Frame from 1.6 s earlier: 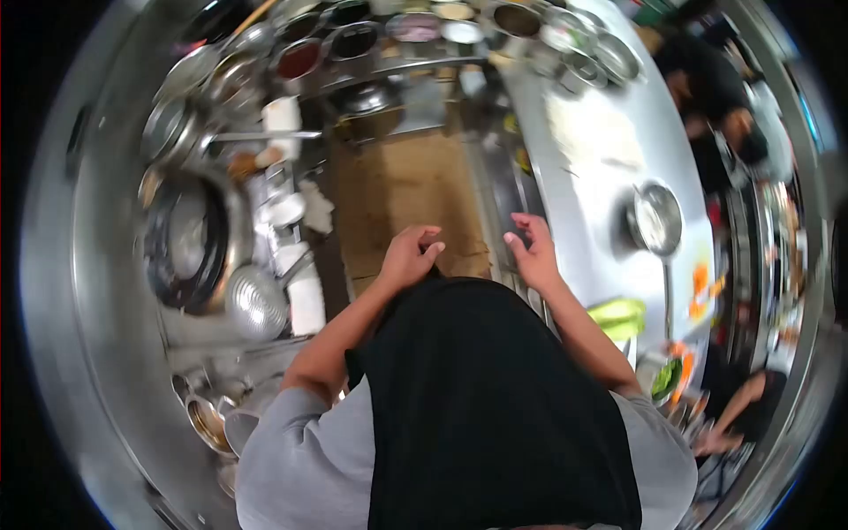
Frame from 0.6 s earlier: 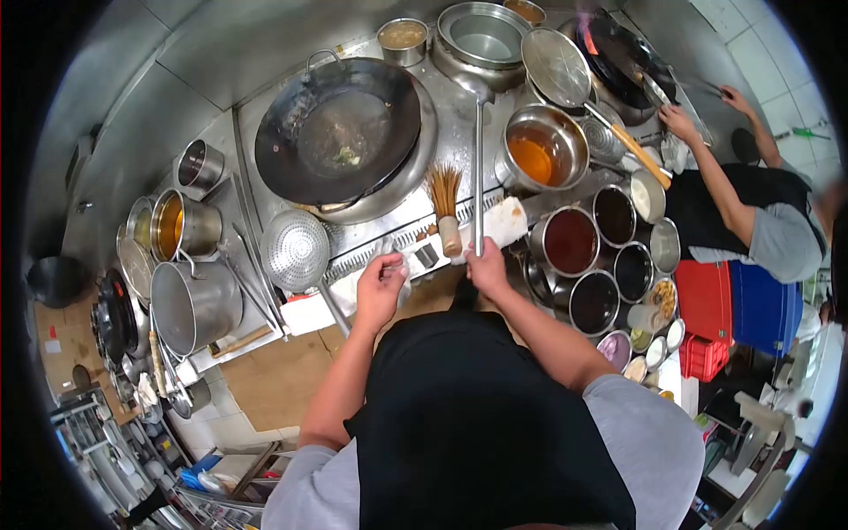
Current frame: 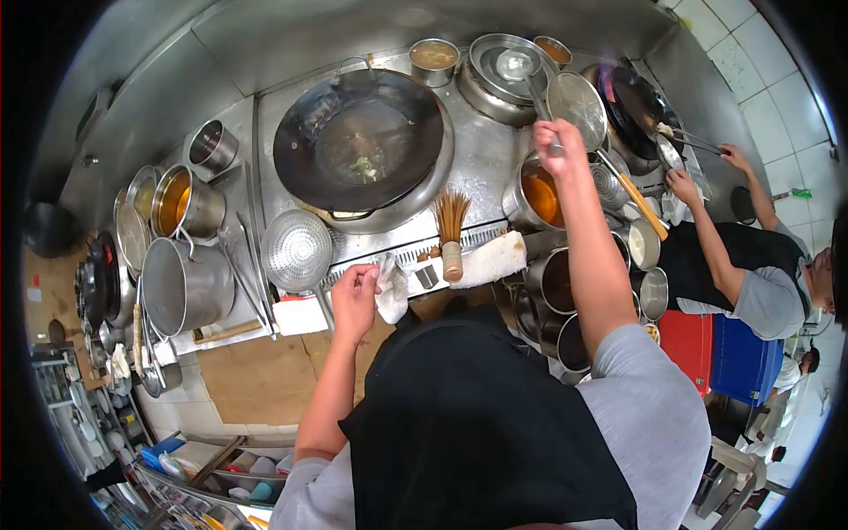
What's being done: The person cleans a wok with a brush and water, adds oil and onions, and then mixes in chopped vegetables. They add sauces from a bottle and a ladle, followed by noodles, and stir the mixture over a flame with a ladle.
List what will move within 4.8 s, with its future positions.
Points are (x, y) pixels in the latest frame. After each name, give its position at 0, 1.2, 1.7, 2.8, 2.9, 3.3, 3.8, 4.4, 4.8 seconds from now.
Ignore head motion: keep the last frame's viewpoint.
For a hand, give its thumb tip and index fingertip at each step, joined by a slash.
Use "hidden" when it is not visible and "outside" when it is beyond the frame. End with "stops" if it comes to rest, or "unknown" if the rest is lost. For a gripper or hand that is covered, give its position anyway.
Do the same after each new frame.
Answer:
long steel ladle: (534, 93) (492, 177) stops
white cloth: (391, 288) (344, 263) (358, 221) (370, 227) stops
bamboo wok brush: (450, 236) (450, 236) (467, 162) (290, 171) (317, 109) (334, 91) (294, 132) (334, 97) (329, 107)
left hand: (376, 273)/(376, 271) (320, 256)/(344, 247) (347, 199)/(357, 203) (358, 209)/(355, 204) stops
right hand: (547, 123)/(543, 122) (481, 255)/(495, 231) (468, 196)/(477, 170) (285, 180)/(298, 173) (305, 137)/(315, 134) (307, 115)/(316, 115) (272, 157)/(286, 150) (302, 113)/(316, 112) (297, 135)/(308, 133)

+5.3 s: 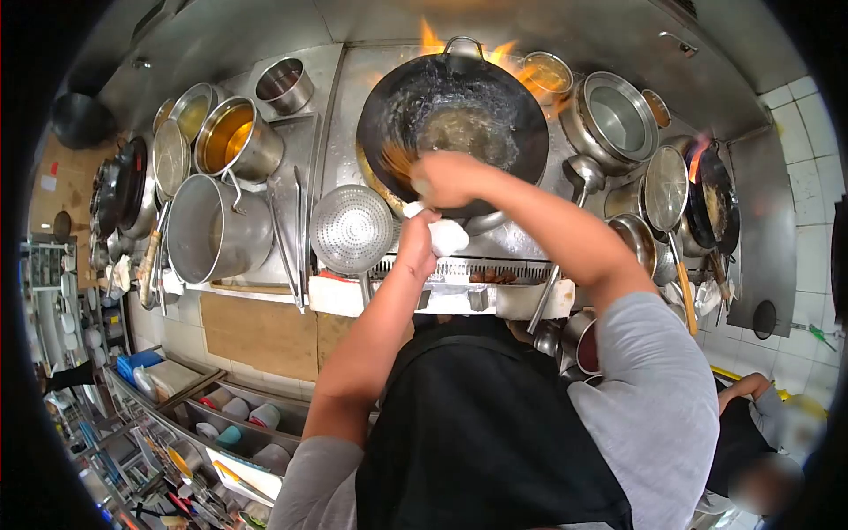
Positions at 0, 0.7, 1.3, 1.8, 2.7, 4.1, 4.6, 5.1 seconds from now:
black wok: (452, 134) (449, 135) (450, 136) (451, 135) (449, 138) (448, 149) (503, 149) (446, 153)
white cloth: (441, 232) (418, 246) (448, 233) (444, 228) (442, 237) (375, 227) (437, 241) (403, 256)
bamboo wok brush: (404, 168) (485, 106) (444, 124) (452, 132) (527, 187) (565, 216) (501, 156) (688, 89)
left hand: (436, 213)/(441, 209) (420, 230)/(429, 229) (452, 218)/(450, 219) (452, 218)/(447, 221) (442, 208)/(449, 213) (382, 231)/(378, 223) (436, 254)/(422, 226) (402, 240)/(403, 234)
right hand: (430, 200)/(429, 185) (492, 135)/(494, 127) (449, 138)/(456, 131) (463, 147)/(468, 136) (546, 207)/(545, 191) (581, 246)/(581, 231) (497, 202)/(515, 171) (678, 79)/(692, 73)

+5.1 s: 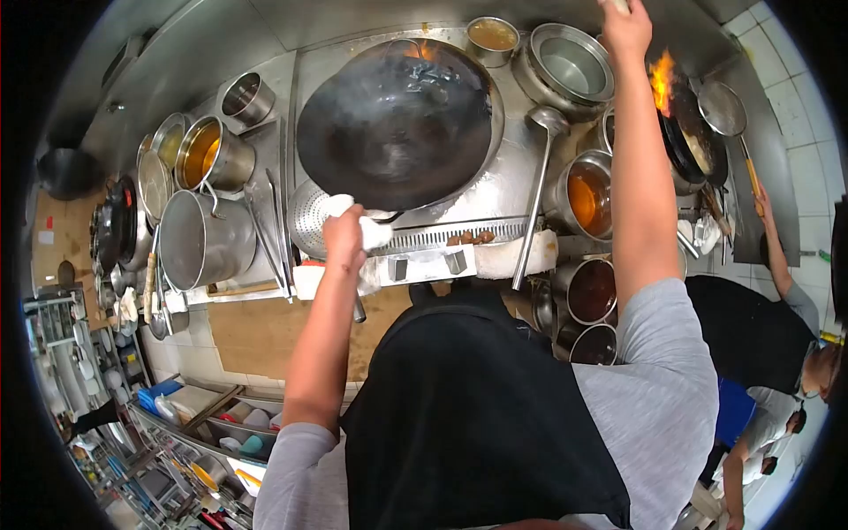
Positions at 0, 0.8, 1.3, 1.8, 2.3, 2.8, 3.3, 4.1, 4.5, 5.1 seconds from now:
long steel ladle: (538, 189) (538, 189) (538, 189) (538, 189) (538, 189) (541, 186) (612, 253) (624, 282) (584, 279) (524, 197)
black wok: (395, 125) (403, 111) stops
white cloth: (360, 223) (401, 194) (400, 192) (398, 193) (409, 235) (422, 267) (428, 271) stops
bamboo wok brush: (615, 7) (481, 7) (464, 33) (452, 122) (492, 206) (490, 220) stops
left hand: (360, 208)/(361, 204) (401, 185)/(402, 182) (400, 184)/(398, 178) (399, 184)/(397, 177) (415, 223)/(410, 211) (431, 259)/(406, 233) (544, 267)/(542, 256) (565, 263)/(579, 234) (451, 218)/(439, 180) (425, 229)/(418, 184)
right hand: outside (467, 32)/(482, 14) (456, 55)/(462, 38) (468, 128)/(466, 118) (484, 228)/(500, 211) (521, 250)/(534, 230) (582, 342)/(604, 307) (627, 355)/(625, 325) (628, 383)/(604, 341) (494, 268)/(517, 238)

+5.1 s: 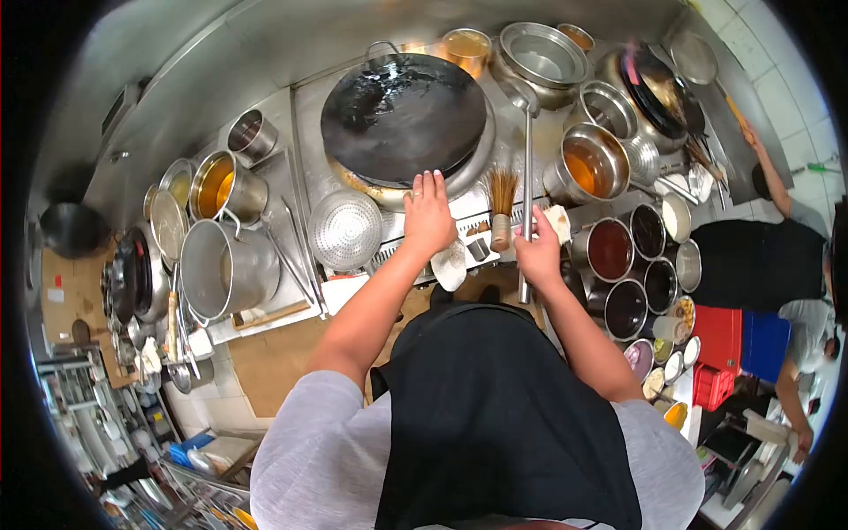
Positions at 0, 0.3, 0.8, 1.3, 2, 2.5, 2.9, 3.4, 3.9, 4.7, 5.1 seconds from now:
long steel ladle: (529, 172) (526, 184) (522, 204) stops
handful of sliced red onion: hidden hidden hidden (612, 344) (633, 358) (528, 172) (412, 125) stops
left hand: (447, 215)/(434, 173) (506, 245)/(509, 204) (594, 345)/(617, 336) (601, 365)/(623, 364) (608, 350)/(629, 334) (493, 229)/(488, 209) (429, 215)/(423, 176) (487, 260)/(495, 236) (526, 405)/(542, 404) (474, 515)/(479, 510) (461, 507)/(466, 507)
right hand: (518, 234)/(532, 205) (512, 246)/(533, 221) (635, 364)/(641, 358) (621, 355)/(628, 346) (646, 357)/(647, 351) (532, 177)/(529, 164) (431, 82)/(435, 67) (483, 184)/(489, 161) (555, 421)/(566, 418) (428, 524)/(431, 526) outside

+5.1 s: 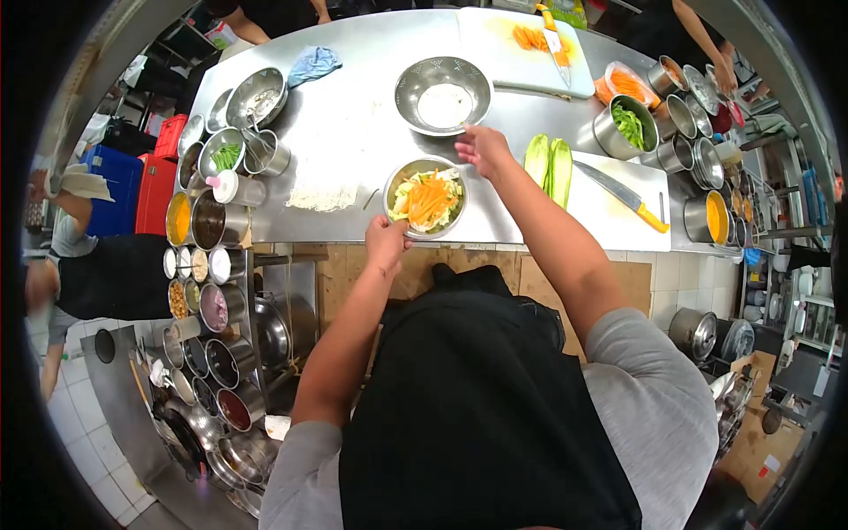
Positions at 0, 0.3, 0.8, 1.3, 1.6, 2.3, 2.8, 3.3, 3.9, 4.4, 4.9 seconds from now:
long steel ladle: (298, 449) (298, 449) (298, 449) (298, 449) (298, 449) (298, 449) (298, 449) (298, 449) (282, 484) (298, 489) (320, 497)
small steel bowl: (425, 199) (438, 202) (505, 202) (489, 203) (460, 200) (404, 206) (258, 411) outside outside outside outside
chopped cabbage and carrots: (427, 200) (437, 203) (486, 203) (472, 197) (464, 189) (416, 197) (284, 359) (342, 477) outside (357, 520) (357, 520)
left hand: (404, 222)/(398, 219) (412, 222)/(404, 224) (475, 222)/(467, 217) (464, 220)/(461, 207) (459, 218)/(452, 208) (416, 227)/(411, 219) (301, 383)/(298, 381) (359, 493)/(359, 493) outside outside outside
right hand: (466, 128)/(466, 129) (466, 150)/(466, 146) (484, 223)/(475, 178) (482, 203)/(472, 180) (485, 187)/(475, 166) (428, 220)/(408, 187) (293, 383)/(268, 383) (307, 423)/(294, 421) (286, 460)/(285, 464) (263, 459)/(266, 474) (282, 463)/(287, 479)

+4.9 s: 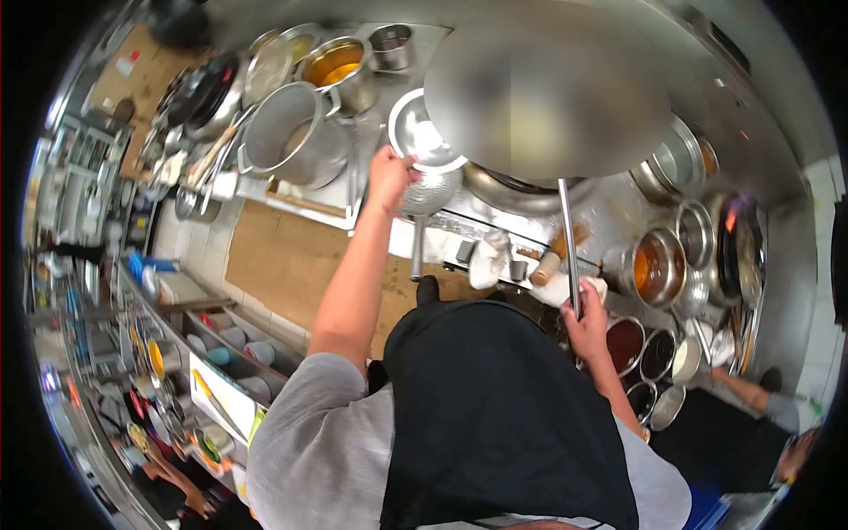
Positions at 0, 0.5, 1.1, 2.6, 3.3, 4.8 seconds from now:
long steel ladle: (564, 205) (378, 170) (585, 357) (562, 458) (556, 221) outside
small steel bowl: (427, 130) (335, 178) (549, 273) (565, 369) (503, 228) hidden
left hand: (414, 156)/(408, 154) (323, 206)/(321, 202) (515, 266)/(515, 258) (544, 361)/(545, 355) (476, 229)/(476, 224) (396, 525)/(400, 526)
right hand: (566, 312)/(579, 278) (381, 238)/(377, 189) (519, 434)/(560, 402) (513, 507)/(535, 481) (524, 274)/(556, 251) (288, 508)/(310, 517)

